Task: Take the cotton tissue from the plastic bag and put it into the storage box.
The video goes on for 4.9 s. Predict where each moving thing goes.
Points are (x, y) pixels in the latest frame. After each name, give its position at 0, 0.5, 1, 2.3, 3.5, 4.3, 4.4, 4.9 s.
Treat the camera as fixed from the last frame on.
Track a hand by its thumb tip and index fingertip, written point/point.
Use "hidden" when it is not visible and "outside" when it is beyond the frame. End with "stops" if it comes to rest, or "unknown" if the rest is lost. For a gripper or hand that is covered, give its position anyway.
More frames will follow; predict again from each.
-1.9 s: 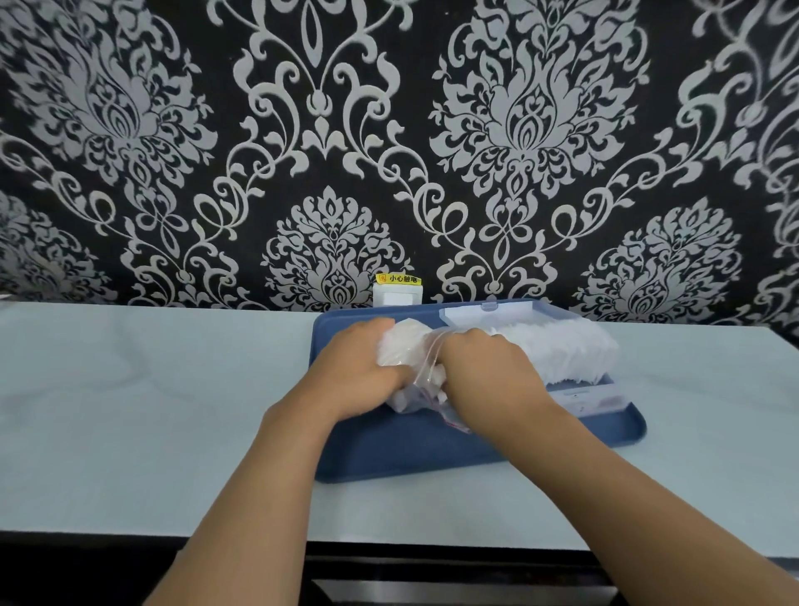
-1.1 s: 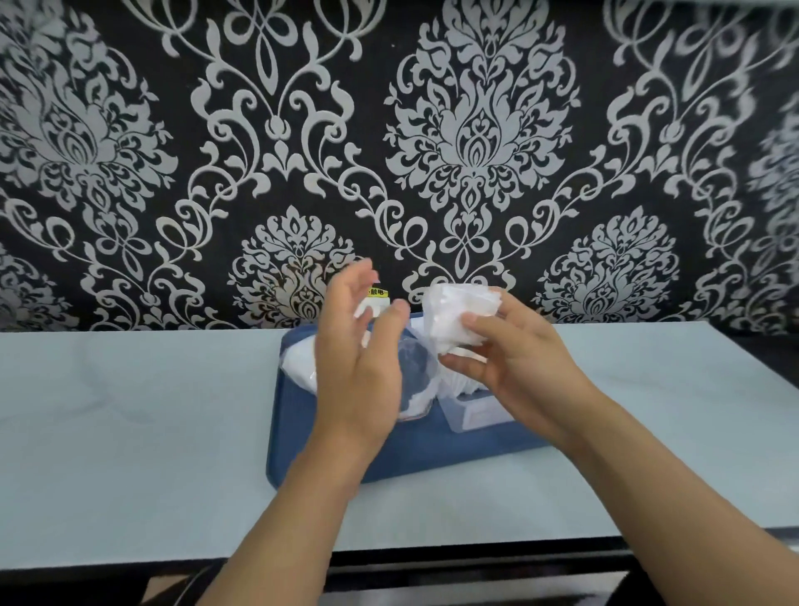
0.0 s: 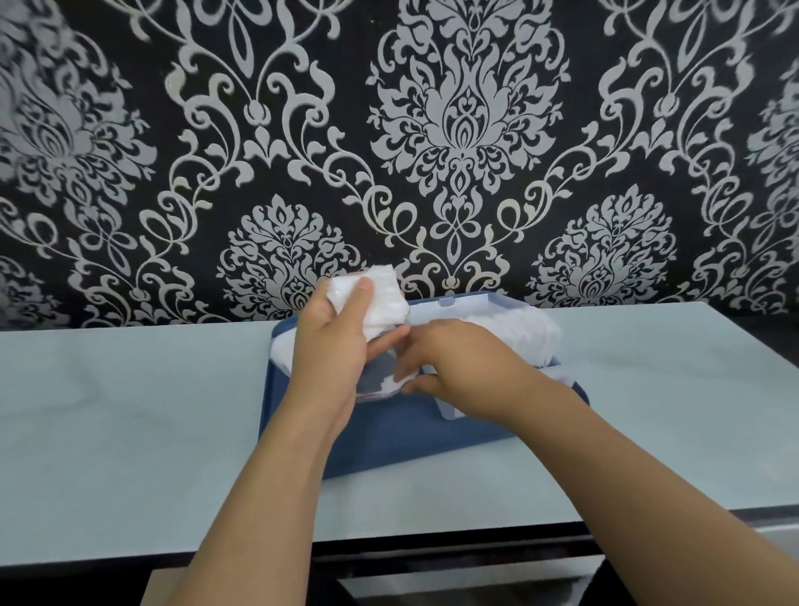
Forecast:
stack of white cotton tissues: (372, 300) (420, 307) (459, 327) (462, 329) (471, 332) (468, 326) (467, 324) (472, 319)
left hand: (364, 282)/(371, 278) (392, 286)/(411, 283) (448, 315)/(481, 312) (453, 329)/(463, 302) (440, 317)/(477, 308) (436, 305)/(464, 302) (436, 310)/(463, 302) (468, 307)/(482, 292)
right hand: (402, 385)/(392, 376) (476, 298)/(467, 307) (476, 311)/(470, 310) (467, 320)/(464, 302) (465, 342)/(463, 303) (461, 328)/(475, 309) (461, 327)/(477, 308) (468, 305)/(456, 271)

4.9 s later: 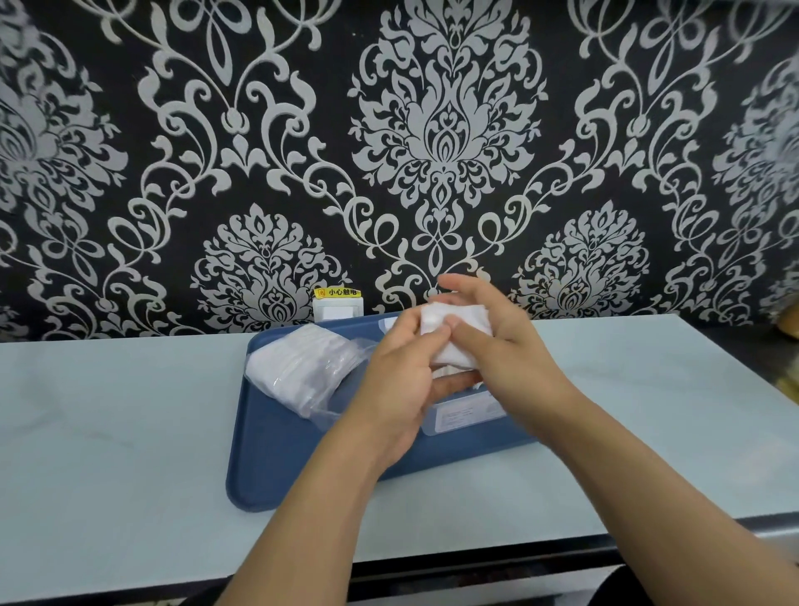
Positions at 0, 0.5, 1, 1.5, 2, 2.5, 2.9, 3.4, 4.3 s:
clear plastic bag of cotton tissues: (307, 372) (307, 372) (307, 372) (307, 372) (307, 372) (307, 372) (313, 381) (314, 392) (295, 373)
stack of white cotton tissues: (452, 334) (490, 336) (516, 358) (530, 365) hidden hidden hidden hidden hidden
stack of white cotton tissues: hidden hidden hidden hidden hidden hidden hidden (320, 404) (415, 324)
left hand: (448, 321)/(462, 306) (487, 336)/(473, 309) (486, 381)/(457, 405) (481, 385)/(439, 423) (484, 391)/(445, 426) (282, 308)/(263, 291) (267, 360)/(281, 363) (306, 351)/(300, 361) (352, 282)/(354, 268)
right hand: (448, 320)/(436, 286) (490, 327)/(484, 330) (520, 355)/(562, 351) (533, 372)/(554, 346) (528, 381)/(539, 376) (386, 372)/(365, 390) (345, 388)/(306, 358) (331, 401)/(322, 378) (422, 332)/(414, 308)

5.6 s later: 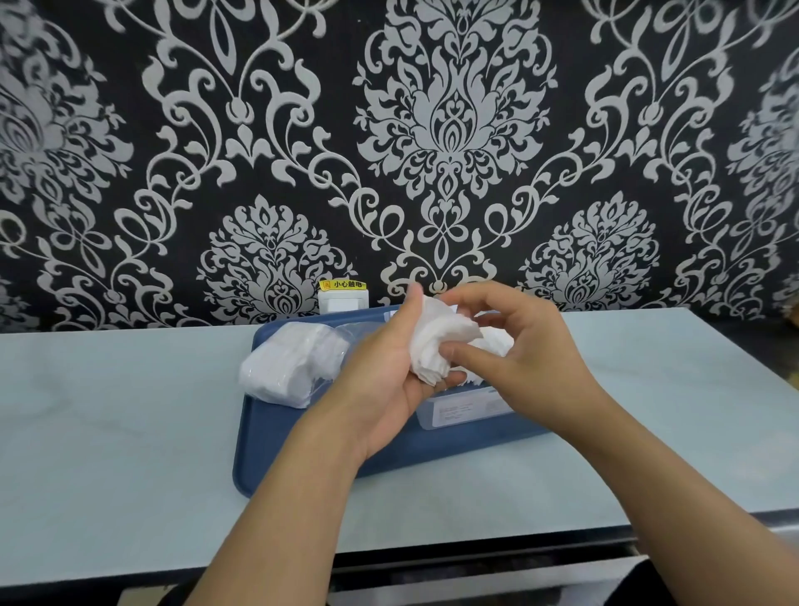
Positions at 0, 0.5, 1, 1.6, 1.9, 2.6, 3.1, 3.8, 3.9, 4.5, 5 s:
stack of white cotton tissues: (438, 337) (438, 339) (445, 345) (449, 344) (440, 341) (447, 358) (439, 341) (451, 357) (452, 360) (448, 359) (442, 361)
left hand: (420, 289)/(463, 312) (421, 307)/(457, 322) (424, 318)/(447, 321) (449, 302)/(485, 328) (439, 302)/(471, 327) (448, 311)/(490, 336) (439, 308)/(468, 332) (457, 311)/(493, 336) (463, 326)/(491, 338) (450, 337)/(487, 346) (437, 339)/(473, 352)
right hand: (445, 348)/(439, 303) (442, 364)/(440, 326) (455, 361)/(452, 343) (461, 335)/(452, 293) (466, 321)/(462, 301) (463, 324)/(450, 317) (478, 311)/(478, 308) (461, 342)/(455, 304) (463, 344)/(459, 306) (460, 352)/(443, 326) (445, 371)/(434, 343)

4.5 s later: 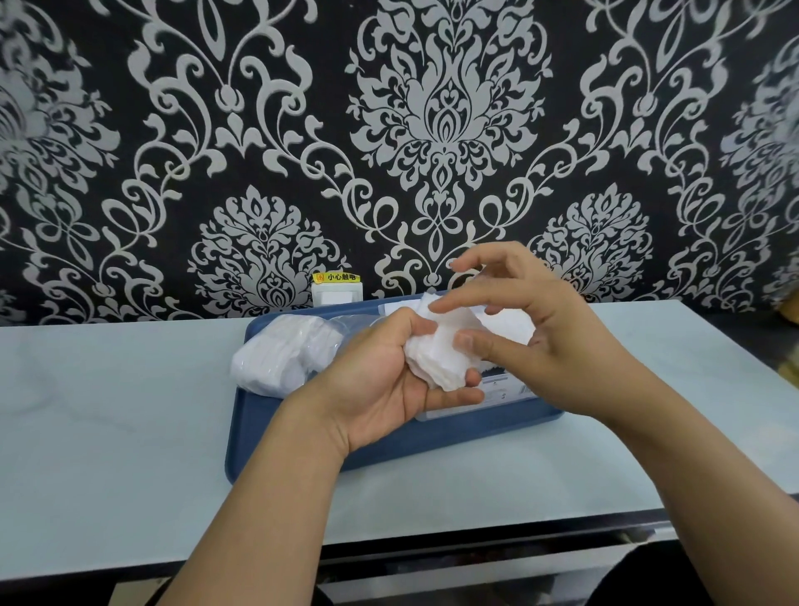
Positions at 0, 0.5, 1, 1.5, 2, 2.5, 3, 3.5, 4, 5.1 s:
stack of white cotton tissues: (442, 350) (436, 351) (441, 358) (441, 358) (433, 352) (449, 359) (444, 361) (433, 331) (433, 331) (446, 334)
left hand: (444, 327)/(481, 336) (431, 329)/(467, 343) (438, 338)/(476, 350) (435, 345)/(474, 356) (424, 338)/(464, 347) (439, 346)/(481, 350) (443, 326)/(483, 339) (419, 286)/(458, 308) (428, 288)/(462, 305) (441, 287)/(481, 313)
right hand: (454, 342)/(436, 316) (439, 361)/(427, 333) (449, 363)/(436, 339) (457, 362)/(461, 353) (508, 308)/(514, 280) (456, 351)/(461, 303) (447, 363)/(455, 305) (450, 329)/(449, 292) (443, 311)/(442, 296) (459, 307)/(461, 294)

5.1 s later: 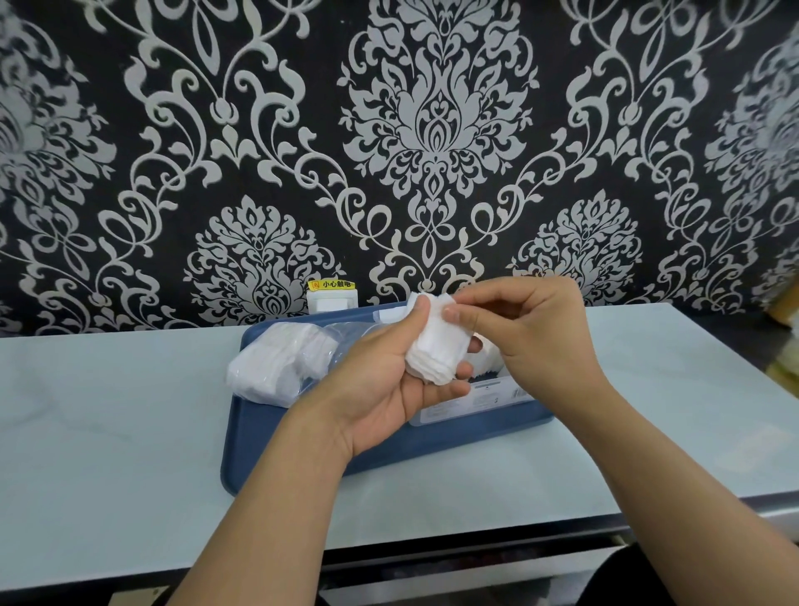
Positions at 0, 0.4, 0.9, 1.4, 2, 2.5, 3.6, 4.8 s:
clear plastic bag of cotton tissues: (293, 362) (293, 362) (293, 362) (293, 362) (293, 362) (293, 362) (293, 374) (290, 380)
stack of white cotton tissues: (437, 340) (423, 333) (446, 344) (463, 353) (482, 363) hidden hidden hidden
left hand: (432, 295)/(471, 319) (416, 296)/(453, 312) (472, 316)/(483, 326) (471, 363)/(497, 344) (447, 366)/(450, 370) (428, 369)/(428, 387) (276, 355)/(271, 342) (277, 366)/(278, 345)
right hand: (449, 313)/(451, 301) (473, 296)/(476, 284) (452, 319)/(457, 314) (458, 340)/(449, 340) (480, 359)/(515, 347) (497, 368)/(522, 340) (326, 379)/(295, 351) (314, 377)/(314, 359)

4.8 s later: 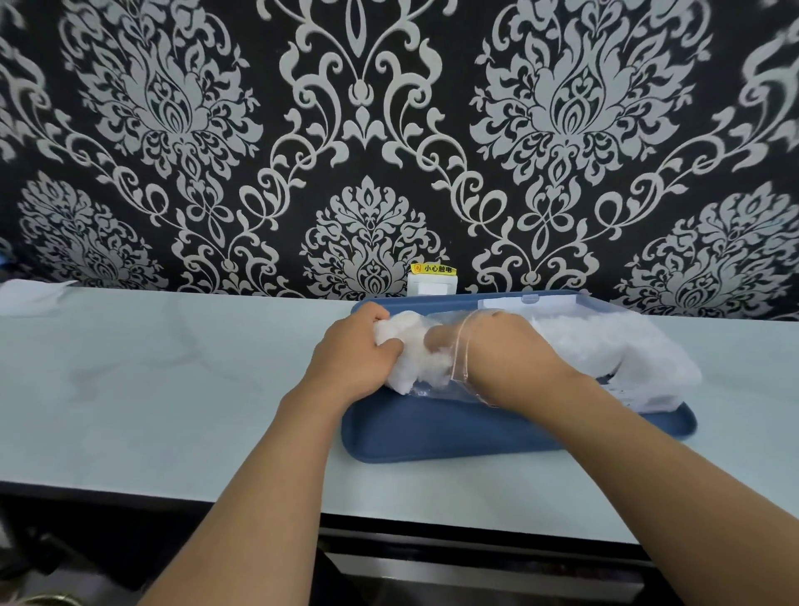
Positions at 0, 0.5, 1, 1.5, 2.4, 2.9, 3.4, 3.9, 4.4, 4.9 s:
clear plastic bag of cotton tissues: (422, 355) (443, 342) stops
stack of white cotton tissues: (433, 360) (534, 318) (544, 299) (555, 303) (578, 316) (563, 311) (573, 314) (641, 301) (606, 371) hidden
left hand: (392, 341)/(392, 322) (426, 281)/(411, 250) (558, 282)/(547, 267) (575, 323)/(555, 284) (611, 330)/(580, 295) (592, 338)/(566, 298) (598, 307)/(567, 297) (620, 373)/(587, 309) (583, 399)/(568, 404) (586, 402)/(569, 406)
right hand: (433, 356)/(430, 339) (535, 339)/(548, 313) (543, 304)/(542, 267) (606, 261)/(591, 233) (664, 239)/(577, 245) (574, 284)/(555, 280) (568, 304)/(559, 278) (632, 292)/(627, 303) (591, 374)/(617, 349) (571, 378)/(601, 319)

